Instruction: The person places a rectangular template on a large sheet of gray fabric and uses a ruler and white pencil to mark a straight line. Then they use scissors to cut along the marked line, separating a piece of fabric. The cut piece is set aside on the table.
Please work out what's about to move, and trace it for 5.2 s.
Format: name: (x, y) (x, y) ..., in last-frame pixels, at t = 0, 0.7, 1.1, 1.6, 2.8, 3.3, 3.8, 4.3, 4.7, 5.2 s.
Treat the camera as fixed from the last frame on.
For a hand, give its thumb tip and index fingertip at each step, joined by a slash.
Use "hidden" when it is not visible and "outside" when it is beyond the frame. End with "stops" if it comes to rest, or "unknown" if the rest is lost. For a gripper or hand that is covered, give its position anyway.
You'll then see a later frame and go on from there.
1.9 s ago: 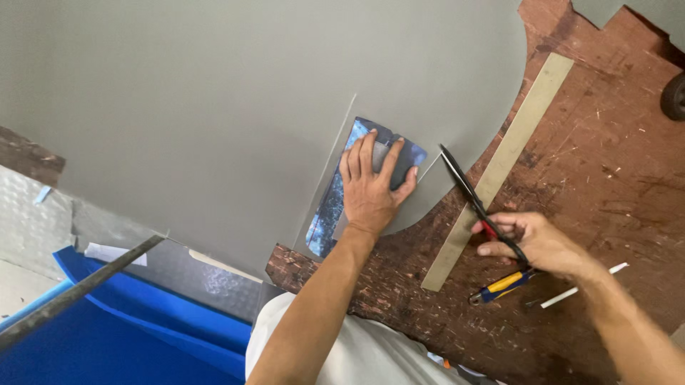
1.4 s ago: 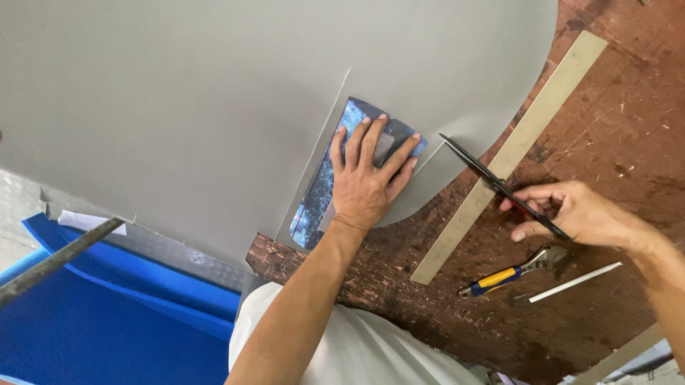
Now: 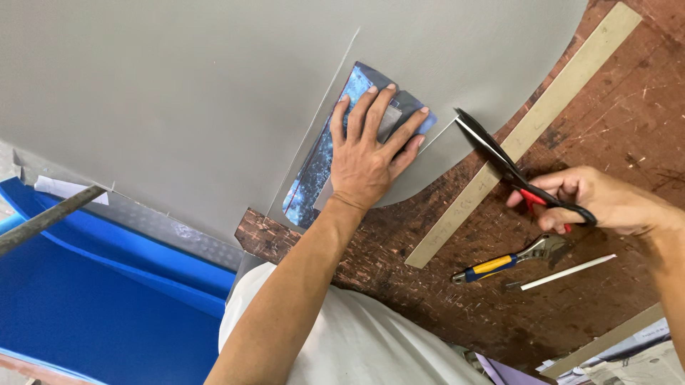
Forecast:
black scissors with red handle: (514, 176) (511, 166) (509, 166) (509, 165) (485, 136) (474, 123) (467, 108) (460, 94) (455, 87) (450, 80)
left hand: (422, 139)/(426, 110) (423, 139)/(428, 112) (425, 140)/(429, 113) (432, 147)/(428, 113) stops
right hand: (534, 225)/(515, 204) (521, 217)/(520, 189) (516, 219)/(520, 192) (514, 217)/(515, 192) (493, 190)/(497, 164) (484, 176)/(486, 148) (483, 162)/(490, 138) (481, 149)/(484, 118) (479, 142)/(481, 108) (474, 136)/(474, 105)

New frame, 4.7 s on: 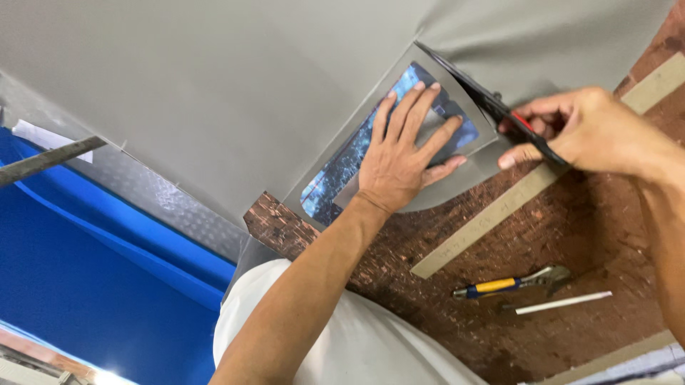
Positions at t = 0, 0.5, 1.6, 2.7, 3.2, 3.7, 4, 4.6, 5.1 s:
black scissors with red handle: (495, 106) (492, 98) (428, 303) (315, 318) (318, 310) (311, 299) (309, 270) (284, 220) (295, 213)
large gray fabric sheet: (252, 80) (252, 80) (193, 6) hidden hidden hidden hidden hidden hidden
small gray fabric panel: (396, 144) (396, 144) (396, 144) (396, 144) (396, 144) (362, 133) (305, 132) (279, 158) (284, 158)
blue patterned template: (383, 144) (383, 144) (383, 144) (383, 144) (383, 144) (360, 135) (304, 134) (281, 160) (285, 159)
silver metal plate: (387, 157) (387, 157) (387, 157) (387, 157) (387, 157) (362, 126) (290, 132) (276, 146) (264, 158)
left hand: (466, 161)/(461, 117) (463, 160)/(456, 116) (361, 117)/(374, 77) outside (412, 82)/(427, 50) (315, 36)/(352, 22) (208, 177)/(219, 170) (305, 177)/(328, 156) (311, 178)/(352, 152)
right hand: (510, 166)/(515, 132) (507, 158)/(510, 128) (397, 325)/(408, 310) (277, 326)/(294, 318) (278, 315)/(294, 309) (269, 309)/(289, 302) (270, 282)/(289, 277) (237, 228)/(253, 224) (254, 211)/(272, 212)

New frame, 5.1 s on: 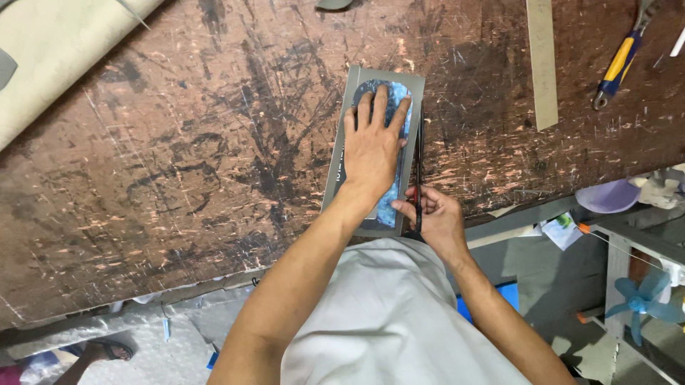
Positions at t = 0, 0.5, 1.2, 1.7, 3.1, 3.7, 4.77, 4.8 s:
black scissors with red handle: (418, 180) (421, 176) (435, 161) (447, 151) (475, 112) (488, 90) (484, 82) (483, 82)
left hand: (402, 145)/(406, 97) (402, 143)/(406, 96) (402, 141)/(407, 95) (399, 135)/(411, 91) (398, 139)/(402, 86) (397, 138)/(400, 85) (421, 122)/(393, 80) (421, 121)/(393, 80)
right hand: (395, 205)/(405, 197) (396, 204)/(404, 197) (417, 199)/(421, 187) (439, 192)/(440, 179) (488, 152)/(483, 136) (505, 127)/(501, 110) (510, 116)/(496, 101) (511, 116)/(495, 101)

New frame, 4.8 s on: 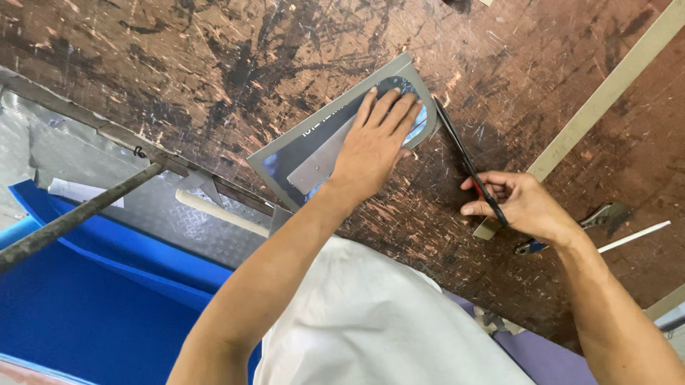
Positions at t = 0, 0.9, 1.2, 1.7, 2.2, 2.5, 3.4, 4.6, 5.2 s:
black scissors with red handle: (471, 169) (461, 179) (458, 197) (458, 190) (464, 192) (472, 190) (486, 171) (501, 139) (511, 119)
small gray fabric panel: (342, 137) (343, 142) (352, 149) stops
blue patterned template: (342, 139) (343, 144) (349, 151) stops
silver metal plate: (324, 160) (332, 155) (340, 151) stops
left hand: (406, 155)/(418, 102) (408, 165)/(428, 116) (402, 185)/(438, 146) (405, 185)/(435, 135) (404, 183)/(436, 134) (401, 181)/(432, 133) (405, 178)/(430, 130) stops
right hand: (465, 211)/(465, 190) (454, 223)/(453, 203) (444, 240)/(447, 219) (439, 231)/(447, 211) (446, 230)/(454, 212) (458, 228)/(465, 210) (486, 216)/(485, 195) (521, 181)/(518, 162) (536, 164)/(533, 137)

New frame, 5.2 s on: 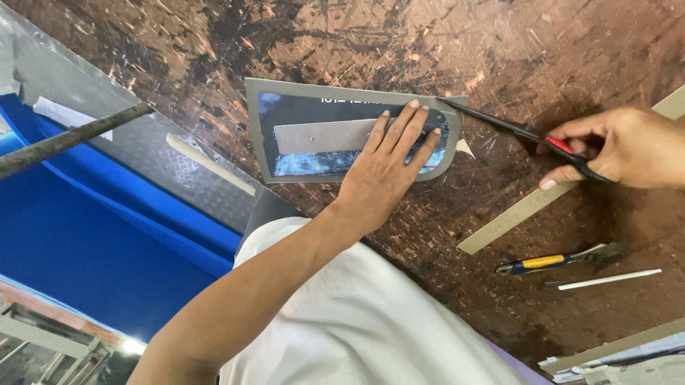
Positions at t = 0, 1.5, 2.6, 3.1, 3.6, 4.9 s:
black scissors with red handle: (527, 134) (544, 197) (481, 255) stops
small gray fabric panel: (348, 135) (348, 135) (348, 135) (331, 134) (340, 130) (322, 135)
blue patterned template: (348, 136) (348, 136) (348, 136) (348, 136) (329, 141) (529, 118)
silver metal plate: (330, 137) (330, 137) (330, 137) (320, 127) (439, 33) (439, 33)
left hand: (396, 180)/(434, 128) (427, 155)/(437, 116) (82, 111)/(25, 88) (266, 201)/(258, 181) (264, 203)/(258, 182) (222, 145)/(212, 140)
right hand: (541, 188)/(545, 157) (536, 242)/(549, 217) (402, 221)/(420, 202) (360, 141)/(379, 106) (362, 154)/(367, 101) (313, 200)/(312, 165)

